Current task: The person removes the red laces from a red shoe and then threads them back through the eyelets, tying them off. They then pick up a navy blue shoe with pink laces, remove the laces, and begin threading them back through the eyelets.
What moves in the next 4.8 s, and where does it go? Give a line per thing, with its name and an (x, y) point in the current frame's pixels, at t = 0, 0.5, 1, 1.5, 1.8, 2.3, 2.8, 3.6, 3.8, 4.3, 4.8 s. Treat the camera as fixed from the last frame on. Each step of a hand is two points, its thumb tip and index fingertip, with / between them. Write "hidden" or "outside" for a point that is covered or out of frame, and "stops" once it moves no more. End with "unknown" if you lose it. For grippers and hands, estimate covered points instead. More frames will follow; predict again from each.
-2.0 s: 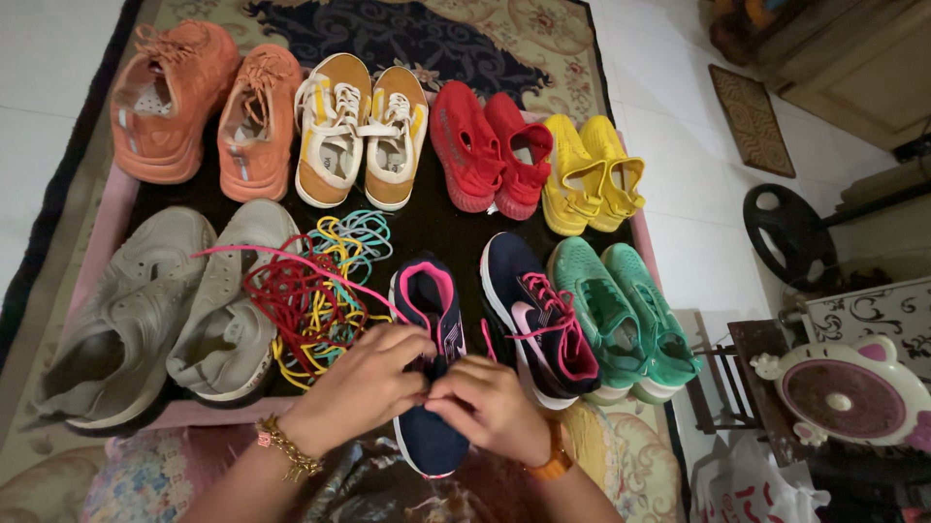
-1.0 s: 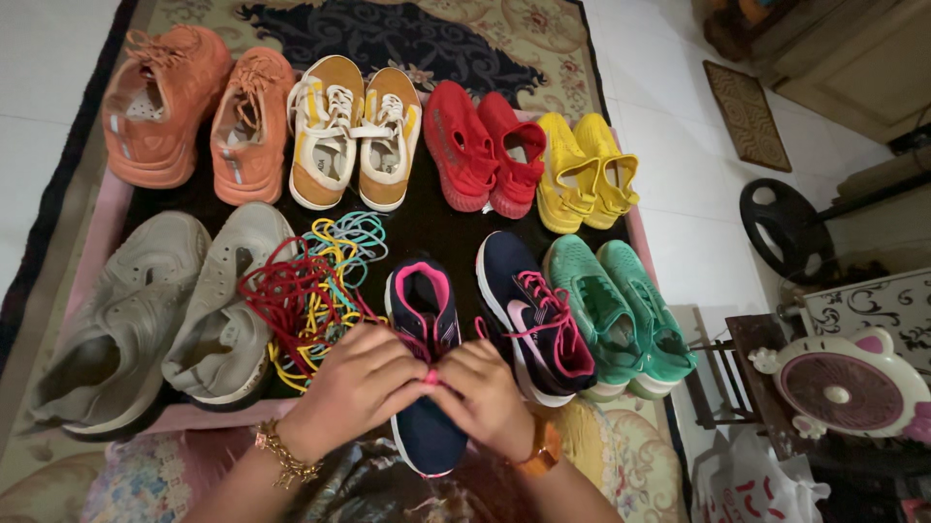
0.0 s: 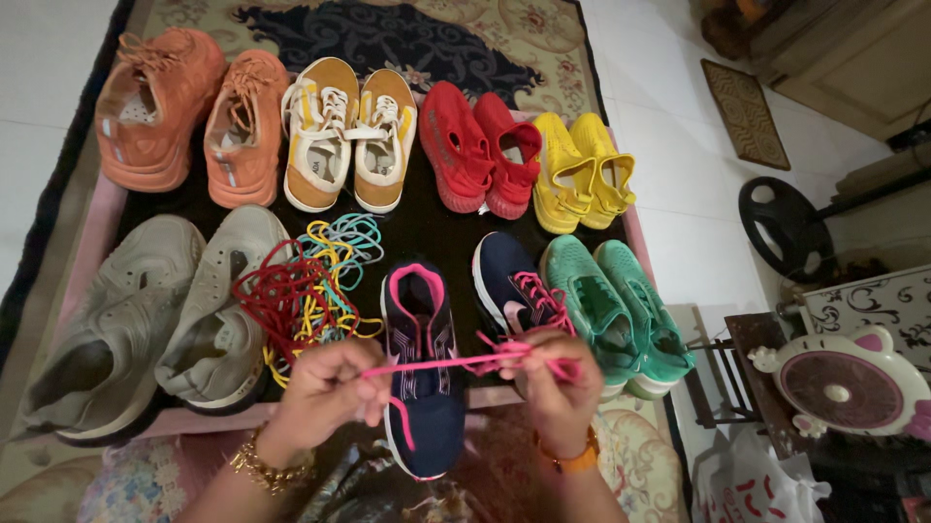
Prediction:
navy sneaker with pink trim: (423, 369) (423, 369) (423, 369) (423, 369) (424, 368) (425, 375) (482, 331) (520, 322) (520, 322) (520, 322) (513, 303)
navy sneaker with pink trim: (521, 302) (521, 302) (521, 302) (521, 302) (526, 314) (534, 281) (669, 261) (479, 294) (451, 312) (417, 344) (415, 349)
pink shoelace: (473, 360) (468, 412) (190, 253) (327, 290) stops
pink shoelace: (538, 298) (538, 298) (538, 298) (538, 298) (538, 298) (553, 267) (710, 292) (506, 297) (463, 304) (429, 327) (421, 334)
left hand: (377, 384)/(380, 381) (450, 413)/(460, 397) (148, 276)/(155, 274) (375, 349)/(384, 313) (416, 392)/(414, 334) (423, 377)/(407, 325) (491, 311)/(477, 295) (380, 317)/(389, 297) (385, 344)/(382, 326) (392, 337)/(385, 319) (415, 382)/(397, 327)
right hand: (527, 359)/(532, 354) (489, 421)/(488, 423) (523, 320)/(519, 313) (577, 308)/(581, 300) (544, 343)/(564, 337) (544, 322)/(566, 286) (632, 344)/(680, 315) (487, 365)/(516, 341) (441, 364)/(473, 318) (423, 406)/(432, 363) (511, 346)/(506, 308)

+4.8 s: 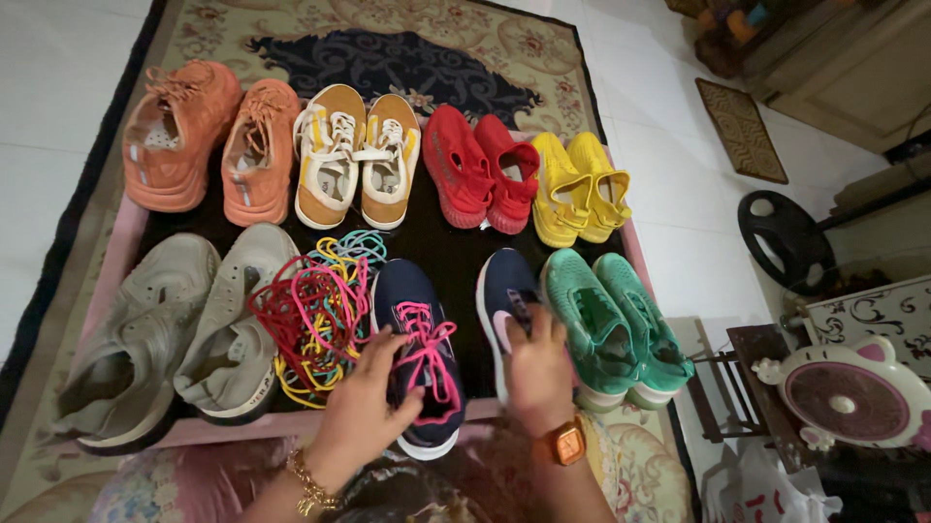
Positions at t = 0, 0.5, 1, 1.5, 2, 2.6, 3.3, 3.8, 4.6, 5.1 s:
navy sneaker with pink trim: (416, 356) (415, 408) (383, 459) (384, 440) (385, 415) (434, 347) (421, 352) (422, 361) (412, 364) (412, 367)
pink shoelace: (422, 341) (423, 397) (386, 456) hidden hidden hidden (424, 339) (423, 347) (414, 350) (419, 356)
left hand: (416, 390)/(399, 335) (369, 413)/(392, 385) (373, 374)/(379, 381) (377, 377)/(392, 368) (348, 344)/(355, 332) (441, 481)/(434, 465) (416, 391)/(385, 328) (409, 383)/(387, 335) (399, 375)/(387, 340) (402, 377)/(397, 334)
right hand: (511, 355)/(505, 317) (486, 346)/(491, 311) (422, 422)/(414, 399) (344, 443)/(330, 435) (447, 463)/(439, 429) (432, 312)/(438, 290) (458, 352)/(449, 310) (455, 347)/(451, 311) (429, 370)/(443, 366) (442, 392)/(452, 387)

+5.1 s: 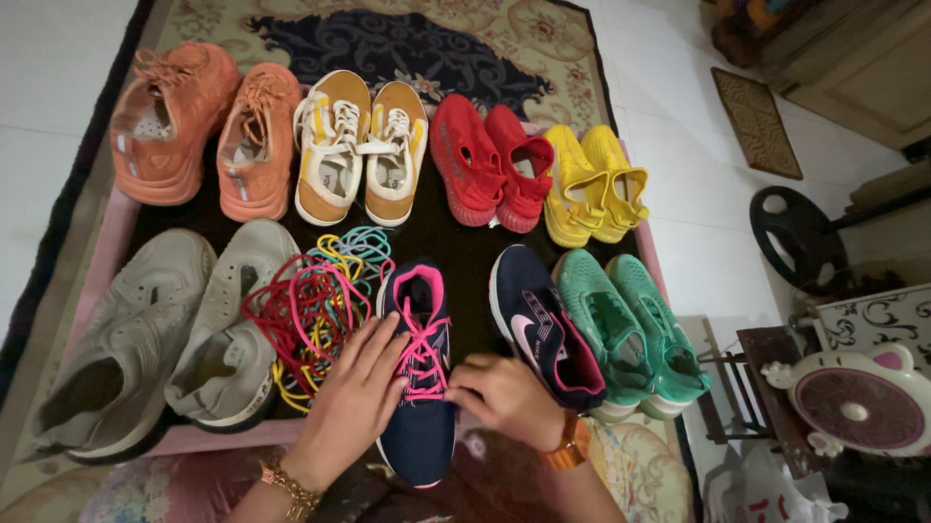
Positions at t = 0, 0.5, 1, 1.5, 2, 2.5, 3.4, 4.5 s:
left hand: (406, 382)/(401, 338) (388, 350)/(404, 330) (404, 358)/(408, 323) stops
right hand: (446, 398)/(456, 392) (422, 364)/(436, 348) (425, 350)/(431, 342) (428, 351)/(435, 345) (449, 357)/(457, 351) (465, 361)/(476, 353) (496, 401)/(504, 393) (543, 451)/(546, 439)

